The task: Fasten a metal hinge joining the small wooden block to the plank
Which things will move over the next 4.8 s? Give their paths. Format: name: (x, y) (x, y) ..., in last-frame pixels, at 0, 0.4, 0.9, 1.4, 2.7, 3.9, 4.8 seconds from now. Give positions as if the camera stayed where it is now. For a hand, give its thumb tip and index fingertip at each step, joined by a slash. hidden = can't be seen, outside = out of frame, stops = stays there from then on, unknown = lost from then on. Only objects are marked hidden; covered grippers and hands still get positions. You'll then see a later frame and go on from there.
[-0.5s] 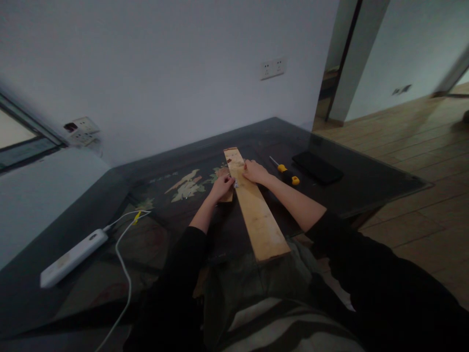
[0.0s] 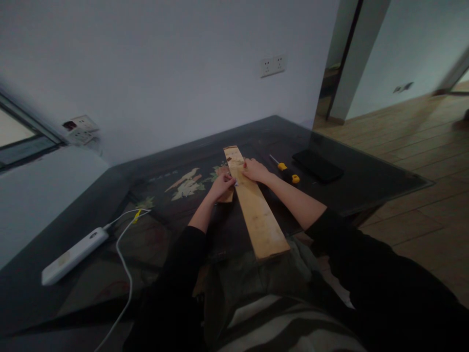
right hand: (244, 172)/(244, 167) (244, 172)/(244, 168) (244, 172)/(244, 168) (244, 173)/(244, 168) (242, 174)/(244, 167) (230, 178)/(227, 174) (232, 178)/(228, 175)

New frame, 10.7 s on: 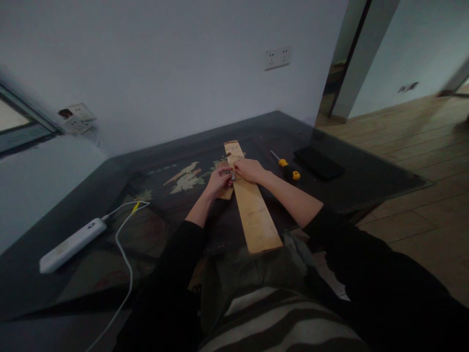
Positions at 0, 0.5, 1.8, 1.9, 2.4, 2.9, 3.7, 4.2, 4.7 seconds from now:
right hand: (234, 169)/(235, 170) (230, 170)/(229, 168) (231, 171)/(226, 169) (231, 171)/(225, 169) (230, 171)/(228, 168) (231, 171)/(224, 168) (230, 172)/(228, 170) stops

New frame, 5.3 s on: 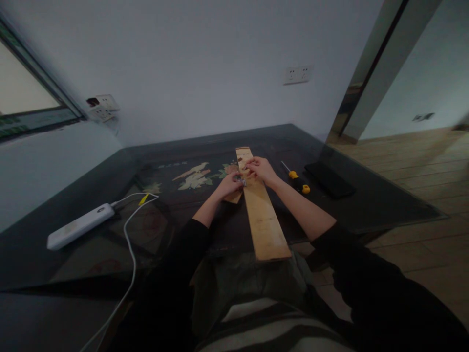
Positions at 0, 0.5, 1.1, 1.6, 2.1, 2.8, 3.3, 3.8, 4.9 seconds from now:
small metal hinge: (242, 182) (243, 183) (240, 183) (240, 183) (240, 183) (242, 175) (200, 177) (195, 194) (197, 197)
left hand: (244, 185)/(244, 177) (243, 182)/(244, 178) (241, 181)/(242, 178) (241, 182)/(242, 179) (239, 183)/(242, 179) (240, 173)/(242, 169) (197, 178)/(200, 176) (193, 195)/(191, 194) (186, 186)/(189, 185)
right hand: (247, 166)/(245, 166) (238, 178)/(245, 180) (240, 184)/(241, 184) (242, 184)/(240, 183) (243, 184)/(241, 183) (247, 165)/(248, 168) (247, 171)/(245, 170) (244, 174)/(241, 172) (189, 184)/(185, 184)

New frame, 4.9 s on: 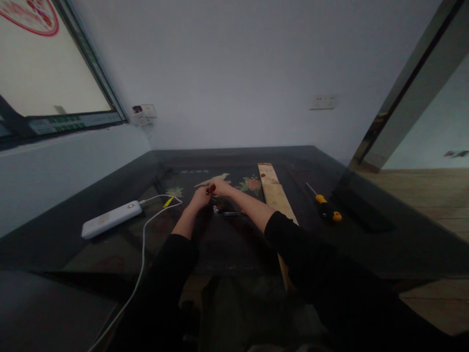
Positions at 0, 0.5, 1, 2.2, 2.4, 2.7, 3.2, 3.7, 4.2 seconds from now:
long wooden plank: (277, 206) (277, 206) (277, 206) (277, 206) (277, 206) (277, 206) (277, 206) (277, 206) (282, 216)
small wooden block: (252, 210) (252, 210) (252, 210) (252, 210) (252, 210) (248, 209) (250, 210) (252, 211) (239, 197)
left hand: (210, 195)/(213, 193) (215, 193)/(216, 191) (215, 188)/(217, 189) (215, 203)/(214, 201) (216, 203)/(215, 203) (219, 200)/(219, 200) (251, 210)/(253, 202) (259, 221)/(261, 205) (245, 204)/(245, 190)
right hand: (214, 193)/(210, 193) (226, 188)/(220, 188) (226, 196)/(220, 196) (232, 197)/(228, 192) (247, 203)/(244, 195) (251, 222)/(252, 205) (254, 216)/(255, 201) (265, 202)/(265, 187) (266, 200)/(263, 190)

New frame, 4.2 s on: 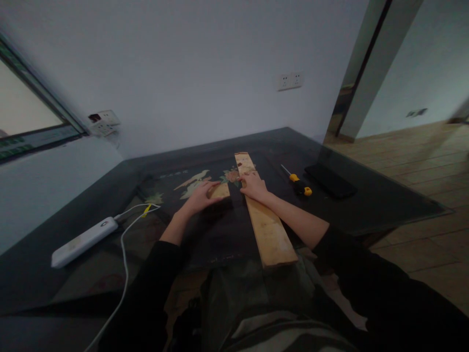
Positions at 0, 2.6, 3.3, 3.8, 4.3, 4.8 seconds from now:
long wooden plank: (257, 202) (209, 202) stops
small wooden block: (219, 192) hidden (190, 187) stops
right hand: (242, 190)/(238, 181) (200, 198)/(203, 190) stops

